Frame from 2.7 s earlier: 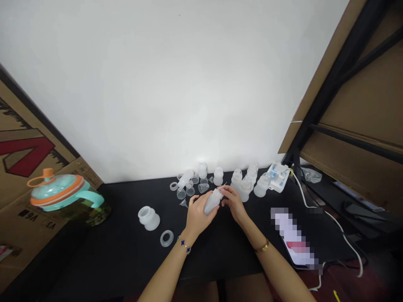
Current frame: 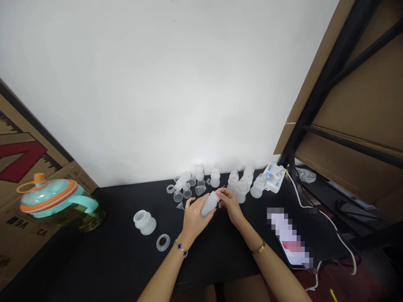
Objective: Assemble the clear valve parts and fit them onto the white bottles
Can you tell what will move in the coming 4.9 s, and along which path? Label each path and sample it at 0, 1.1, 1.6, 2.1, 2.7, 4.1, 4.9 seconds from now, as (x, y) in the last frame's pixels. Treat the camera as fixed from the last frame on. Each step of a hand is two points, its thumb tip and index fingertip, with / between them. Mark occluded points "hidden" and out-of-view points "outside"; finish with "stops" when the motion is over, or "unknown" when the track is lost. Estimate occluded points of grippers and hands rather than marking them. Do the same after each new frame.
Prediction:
right hand: (217, 192)/(217, 194) (217, 192)/(216, 193) (217, 192)/(217, 196) (217, 192)/(217, 196) (217, 191)/(221, 197) (219, 193)/(228, 202) (219, 193)/(226, 203)

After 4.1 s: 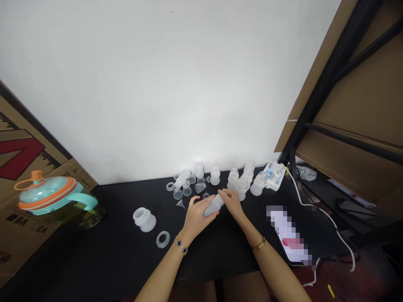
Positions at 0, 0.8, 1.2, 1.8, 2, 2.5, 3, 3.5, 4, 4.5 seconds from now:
right hand: (219, 190)/(228, 199) (219, 190)/(226, 200) (219, 190)/(226, 200) (216, 190)/(221, 200) stops

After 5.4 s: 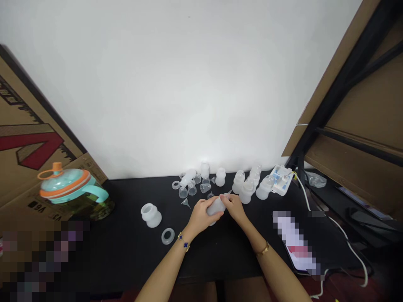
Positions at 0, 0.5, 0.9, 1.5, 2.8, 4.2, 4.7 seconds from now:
left hand: (221, 212)/(220, 198) (220, 212)/(219, 197) (220, 212)/(219, 197) (216, 206)/(213, 192) (217, 207)/(215, 193) (221, 211)/(220, 196) (219, 207)/(217, 194)
right hand: (220, 194)/(227, 205) (220, 194)/(227, 205) (220, 194)/(227, 205) (222, 191)/(217, 190) (223, 191)/(219, 191) (219, 195)/(224, 201) (218, 194)/(218, 194)

